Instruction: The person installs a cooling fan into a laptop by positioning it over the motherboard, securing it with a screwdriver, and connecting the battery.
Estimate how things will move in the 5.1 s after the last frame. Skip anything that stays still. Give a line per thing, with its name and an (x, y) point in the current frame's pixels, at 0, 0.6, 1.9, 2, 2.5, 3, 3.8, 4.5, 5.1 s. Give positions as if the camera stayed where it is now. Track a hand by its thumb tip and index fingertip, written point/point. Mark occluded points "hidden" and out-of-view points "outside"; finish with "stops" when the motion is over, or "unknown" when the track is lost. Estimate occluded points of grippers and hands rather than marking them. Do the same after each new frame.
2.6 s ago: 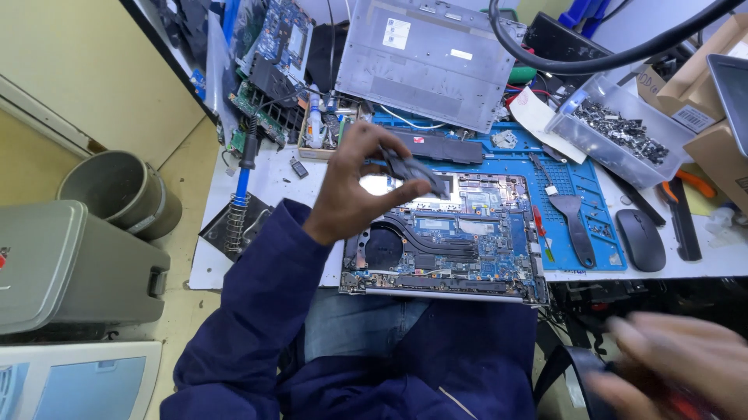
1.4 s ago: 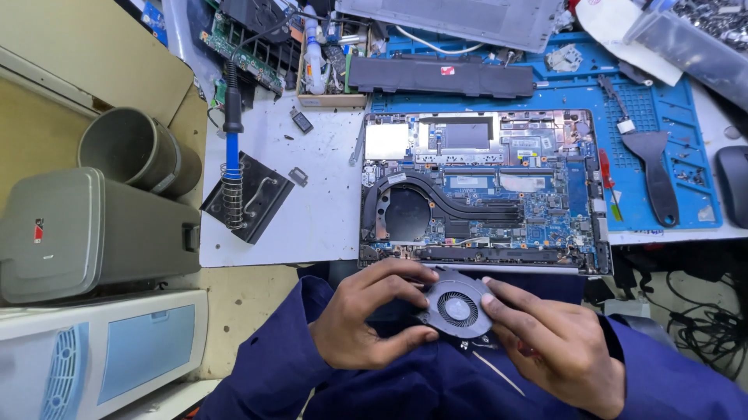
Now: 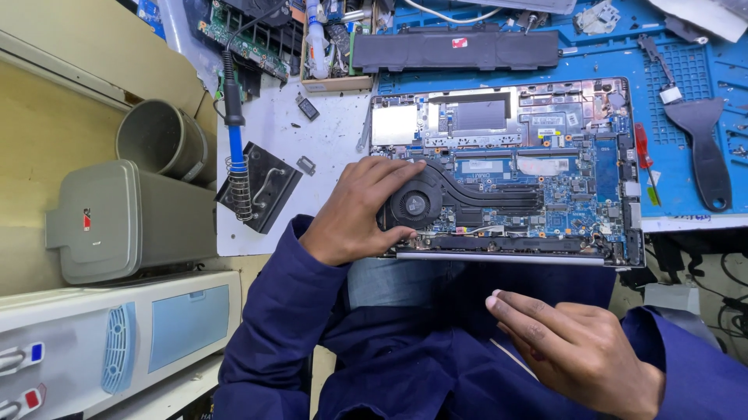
black laptop cooling fan: (414, 203) (414, 204) (443, 308) (438, 294) (437, 272) (425, 236) (398, 217) (394, 217) (392, 215)
long screwdriver with red handle: hidden (536, 355) hidden hidden hidden hidden (419, 272) (410, 272) (408, 271)
left hand: (418, 239)/(422, 162) (414, 235)/(410, 156) (374, 199)/(357, 171) (369, 187)/(365, 171) (363, 171)/(362, 168) (365, 183)/(358, 167) (352, 196)/(351, 183) (347, 195)/(348, 186) (352, 191)/(352, 185)
right hand: (503, 330)/(493, 305) (498, 325)/(490, 302) (468, 340)/(460, 317) (468, 325)/(454, 297) (471, 293)/(453, 277) (452, 282)/(441, 245) (413, 262)/(418, 224) (412, 238)/(411, 226) (405, 231)/(409, 226)

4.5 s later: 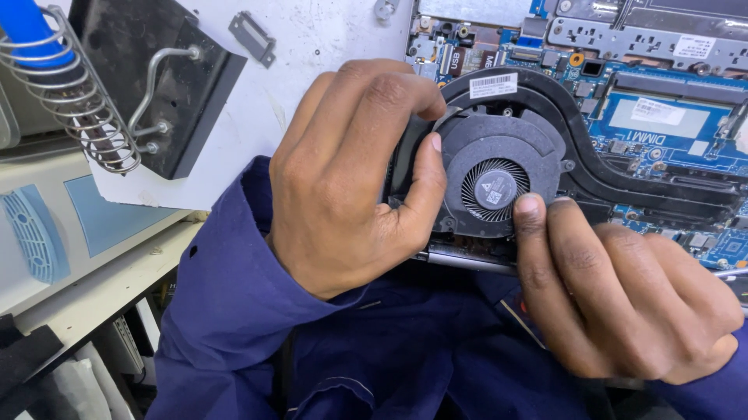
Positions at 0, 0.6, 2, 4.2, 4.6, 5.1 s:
black laptop cooling fan: (498, 177) (493, 173) (499, 159) (464, 168) (486, 201) (486, 201)
long screwdriver with red handle: (524, 306) (520, 302) hidden outside outside (564, 407)
left hand: (421, 131)/(433, 113) (437, 126)/(444, 114) (470, 134)/(477, 97) (407, 218)/(503, 148) outside/(576, 362) (503, 341)/(505, 341)
right hand: (537, 237)/(530, 202) (524, 219)/(527, 202) (519, 244)/(511, 205) outside outside outside

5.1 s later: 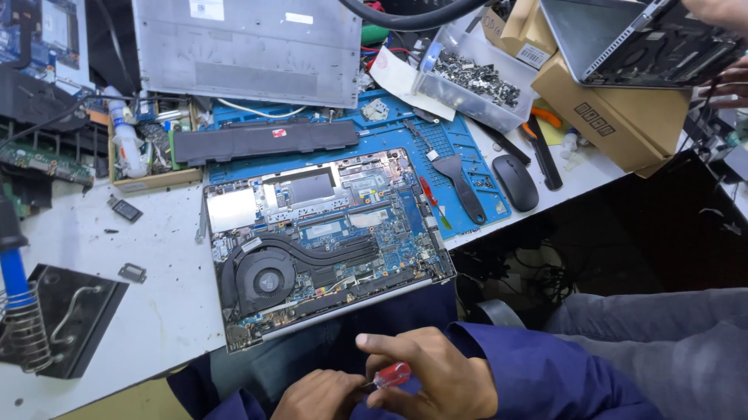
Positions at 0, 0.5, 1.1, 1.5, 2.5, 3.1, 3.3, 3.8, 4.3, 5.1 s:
long screwdriver with red handle: (381, 380) (369, 395) (364, 395) (364, 393) (359, 399) (358, 398) (357, 397) (356, 397) (354, 397) (391, 405)
left hand: (363, 388)/(365, 387) (352, 382)/(361, 381) (346, 377)/(359, 378) (347, 385)/(355, 374) (346, 384)/(359, 377) (344, 388)/(358, 378) (336, 388)/(356, 378) (337, 390)/(355, 379) (335, 390)/(353, 379) (356, 400)/(366, 399)
right hand: (373, 403)/(363, 337) (361, 392)/(358, 384) (368, 385)/(356, 376) (374, 378)/(375, 372) (536, 200)/(523, 192) (516, 198)/(499, 191) (520, 196)/(504, 186) (520, 197)/(502, 189) (517, 195)/(506, 189) (505, 178)/(508, 182)

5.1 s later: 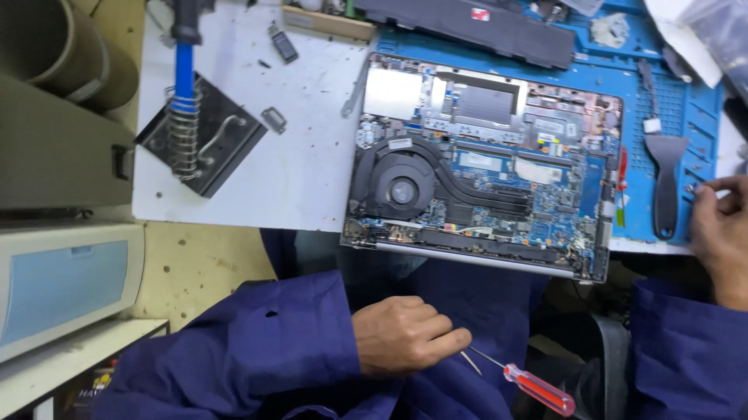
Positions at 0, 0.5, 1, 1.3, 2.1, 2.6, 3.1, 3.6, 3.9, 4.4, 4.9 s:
long screwdriver with red handle: (485, 357) (488, 348) (463, 339) (414, 339) (384, 319) (465, 338) (570, 343) (564, 334) (562, 333) (559, 326) (557, 321)
left hand: (451, 333)/(458, 336) (453, 328)/(462, 330) (452, 322)/(450, 323) (433, 330)/(433, 331) (424, 311)/(427, 304) (378, 264)/(373, 259) (412, 249)/(407, 239) (418, 254)/(417, 245) stops

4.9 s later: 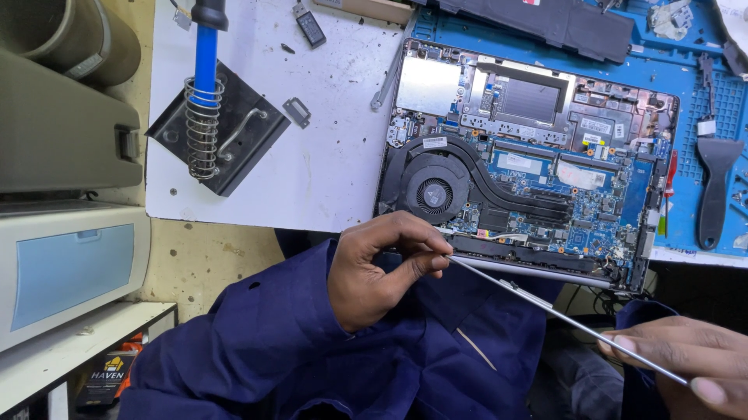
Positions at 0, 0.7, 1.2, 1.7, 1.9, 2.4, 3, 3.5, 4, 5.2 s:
long screwdriver with red handle: (594, 334) (593, 331) (522, 353) (515, 350) (514, 351) (510, 352) (505, 343) (599, 276) (591, 239) (569, 212)
left hand: (449, 259)/(446, 251) (450, 266)/(446, 229) (451, 289)/(467, 292) (452, 286)/(460, 286) (452, 285)/(458, 286) (437, 280)/(454, 288) (422, 270)/(439, 286) (383, 208)/(387, 199) (378, 193)/(408, 179) (399, 251)/(448, 208)
right hand: (691, 373)/(623, 337) (656, 382)/(612, 343) (532, 397)/(522, 362) (520, 388)/(513, 363) (521, 391)/(511, 361) (518, 391)/(512, 367) (513, 383)/(508, 359) (699, 332)/(665, 290) (629, 347)/(621, 257) (585, 310)/(578, 216)

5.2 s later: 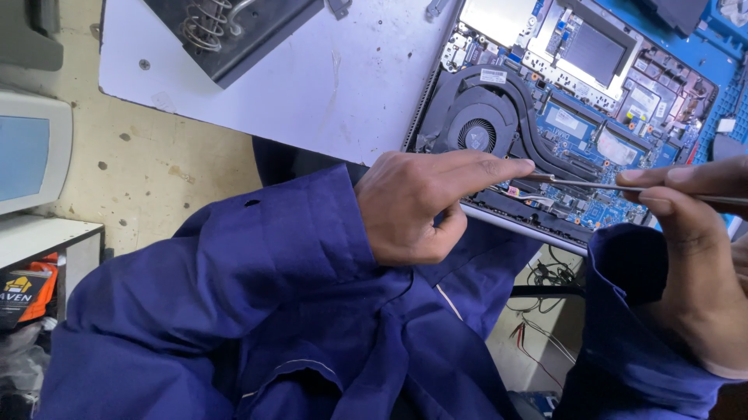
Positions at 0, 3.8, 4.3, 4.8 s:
long screwdriver with red handle: (649, 190) (688, 193) (712, 205) (706, 219)
left hand: (445, 204)/(528, 164) (435, 171)/(469, 158) (445, 180)/(486, 161) (435, 160)/(485, 129)
right hand: (601, 289)/(639, 196) (680, 296)/(717, 306) outside (716, 268)/outside

